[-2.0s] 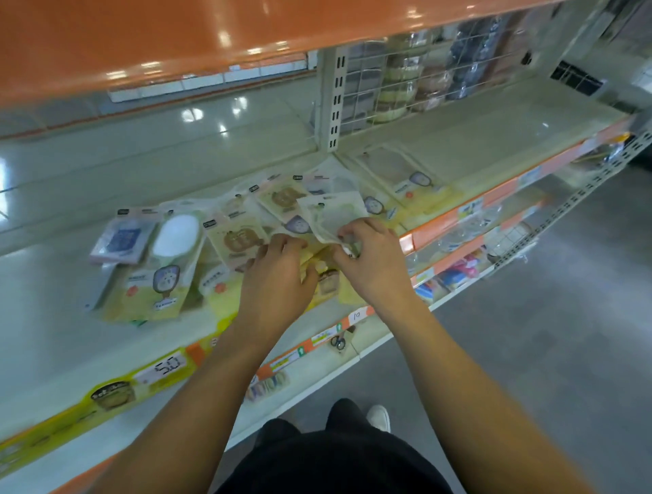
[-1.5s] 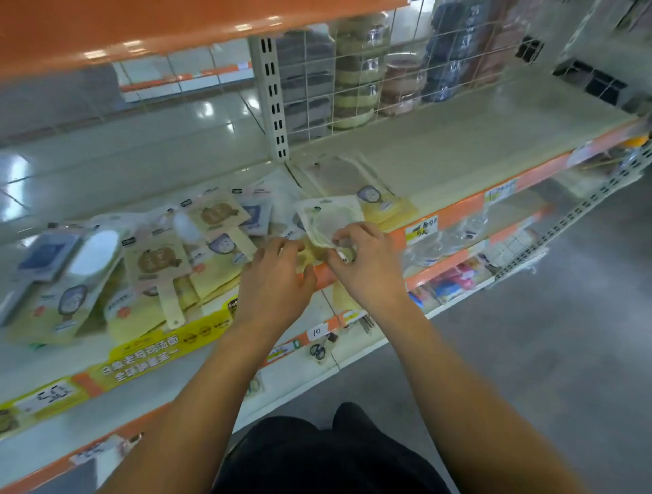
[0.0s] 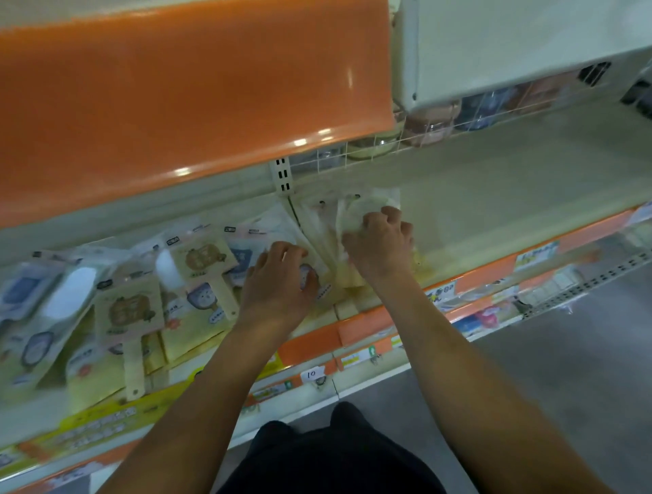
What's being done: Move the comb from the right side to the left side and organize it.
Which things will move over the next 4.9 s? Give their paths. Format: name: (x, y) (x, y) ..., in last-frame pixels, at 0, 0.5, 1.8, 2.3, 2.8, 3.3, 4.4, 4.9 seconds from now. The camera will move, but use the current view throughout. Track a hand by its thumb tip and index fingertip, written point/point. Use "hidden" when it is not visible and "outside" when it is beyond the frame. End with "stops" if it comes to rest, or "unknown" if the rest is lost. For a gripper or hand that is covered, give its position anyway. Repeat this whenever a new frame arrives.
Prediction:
cream square paddle comb with brown print: (206, 264) (206, 264) (206, 264) (199, 260) (198, 265) (160, 276) outside outside
left hand: (311, 270)/(303, 254) (330, 271)/(319, 257) (163, 330)/(146, 319) (133, 312)/(126, 296) (121, 318)/(115, 305) (94, 350)/(84, 333) outside outside
right hand: (348, 232)/(363, 224) (350, 253)/(362, 221) (190, 315)/(191, 290) (169, 288)/(188, 264) (176, 293)/(190, 266) (143, 311)/(154, 282) outside outside

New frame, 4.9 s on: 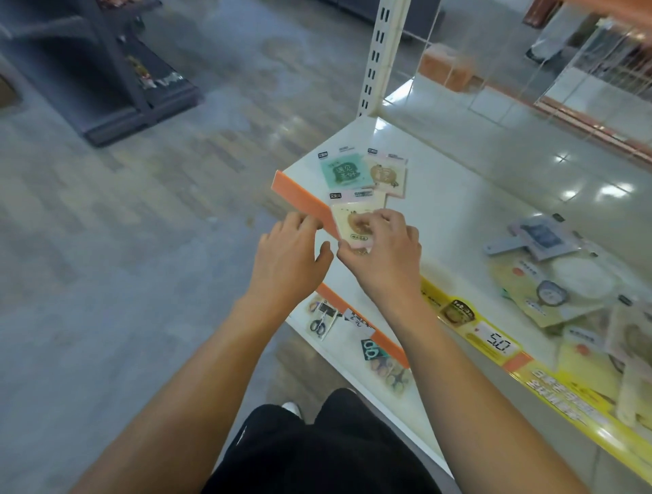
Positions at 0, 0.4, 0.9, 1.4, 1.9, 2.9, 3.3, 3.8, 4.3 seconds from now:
cream square paddle comb with brown print: (356, 221) (381, 195) (386, 172) (365, 155) (372, 157) stops
left hand: (323, 242)/(317, 229) (349, 218)/(338, 202) (354, 187)/(345, 174) (338, 157)/(332, 147) (352, 156)/(351, 145) (528, 298)/(536, 281) (613, 375)/(616, 353) (594, 370)/(598, 349) (587, 326)/(590, 307)
right hand: (343, 243)/(354, 221) (371, 216)/(381, 195) (373, 183)/(386, 168) (349, 160)/(364, 152) (369, 163)/(387, 160) (551, 320)/(569, 318) (633, 402)/outside (621, 400)/(645, 395) (616, 358)/(647, 357)

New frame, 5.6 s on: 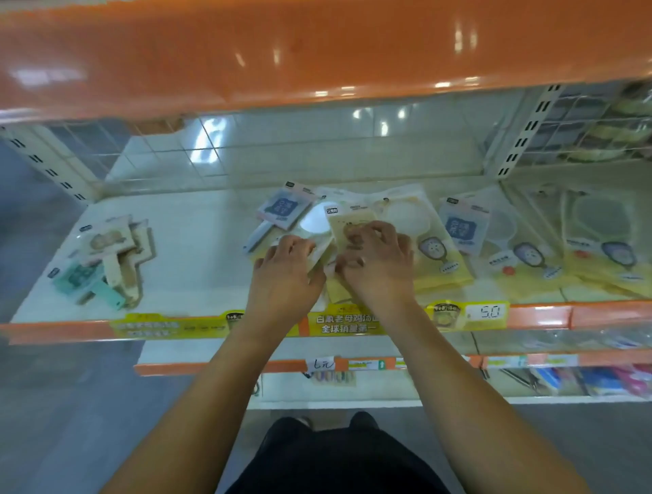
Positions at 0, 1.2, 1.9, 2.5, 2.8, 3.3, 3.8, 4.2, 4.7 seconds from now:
cream square paddle comb with brown print: (354, 233) (156, 247) (67, 271) (67, 281) (59, 285) stops
left hand: (321, 267)/(311, 248) (106, 280)/(102, 266) (14, 303)/(12, 291) (5, 306)/(4, 294) (12, 302)/(9, 293) (41, 298)/(41, 286) (155, 279)/(156, 257) (249, 284)/(251, 261) (316, 294)/(310, 271)
right hand: (341, 261)/(351, 234) (134, 274)/(143, 251) (45, 299)/(51, 273) (60, 308)/(59, 288) (49, 303)/(50, 288) (75, 286)/(82, 264) (171, 275)/(192, 254) (264, 286)/(284, 265) (341, 292)/(349, 270)

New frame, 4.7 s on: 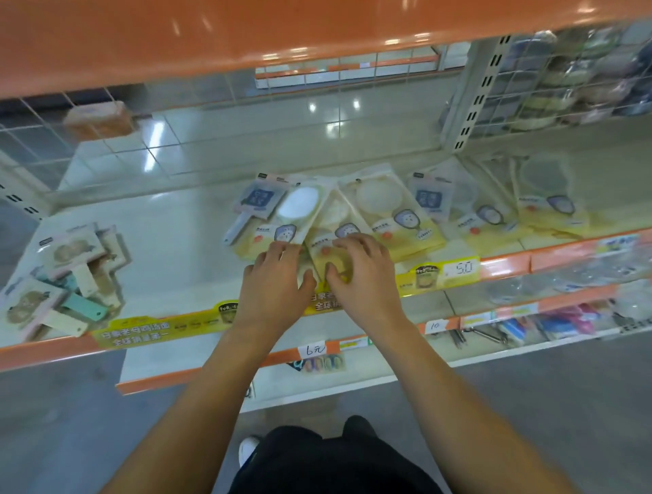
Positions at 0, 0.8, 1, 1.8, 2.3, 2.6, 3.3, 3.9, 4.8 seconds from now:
blue square paddle comb: (258, 200) (258, 200) (258, 200) (251, 202) (256, 201) (290, 226) (201, 272) (76, 282) (60, 272)
left hand: (307, 271)/(298, 252) (246, 250)/(238, 234) (223, 245)/(218, 229) (202, 241)/(197, 226) (223, 229)/(217, 214) (256, 254)/(249, 241) (159, 304)/(142, 292) (17, 321)/(9, 312) outside
right hand: (331, 266)/(335, 246) (270, 240)/(277, 217) (246, 225)/(256, 199) (234, 208)/(249, 194) (240, 212)/(246, 185) (270, 237)/(276, 207) (182, 295)/(174, 256) (35, 307)/(45, 266) (15, 286)/(35, 252)

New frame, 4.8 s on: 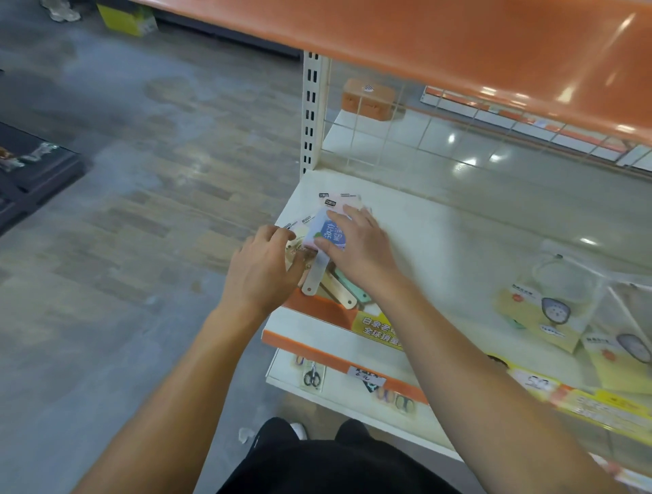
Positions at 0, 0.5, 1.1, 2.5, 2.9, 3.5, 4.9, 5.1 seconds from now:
green round mirror in yellow pouch: (555, 297) (555, 297) (555, 297) (555, 297) (543, 287) outside outside outside
left hand: (300, 252)/(290, 238) (400, 277)/(395, 253) (542, 329)/(535, 300) (512, 286)/(501, 266) (509, 285)/(501, 267) (603, 349)/(599, 326) outside outside
right hand: (317, 236)/(331, 211) (426, 277)/(430, 259) (586, 339)/(579, 320) (509, 273)/(545, 262) (533, 286)/(539, 274) outside outside outside

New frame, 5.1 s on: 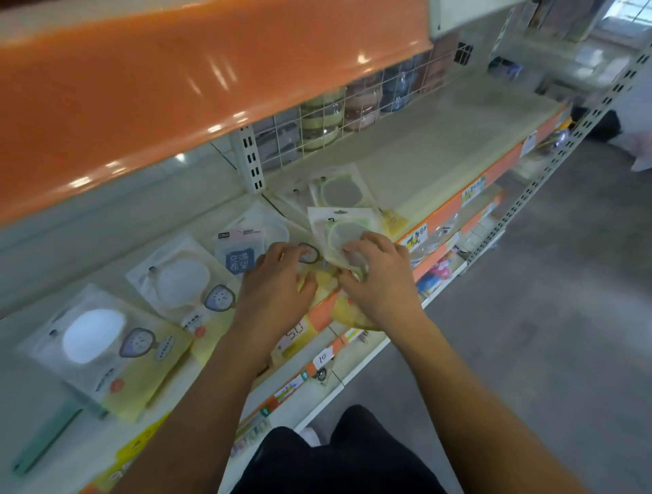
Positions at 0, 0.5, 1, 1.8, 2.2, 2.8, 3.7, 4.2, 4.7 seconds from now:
green round mirror in yellow pouch: (356, 261) (335, 207) (340, 208) stops
left hand: (310, 273)/(302, 253) (296, 245)/(282, 230) (304, 236)/(287, 223) (262, 292)/(239, 286) (187, 333)/(163, 326) (47, 419)/(25, 408) (25, 423)/outside (21, 438)/outside (35, 428)/(15, 408)
right hand: (343, 271)/(344, 251) (331, 215)/(328, 205) (330, 221)/(321, 202) (275, 241)/(261, 220) (210, 284)/(198, 260) (90, 365)/(83, 333) (75, 400)/(72, 341) (83, 377)/(78, 353) (91, 371)/(84, 354)

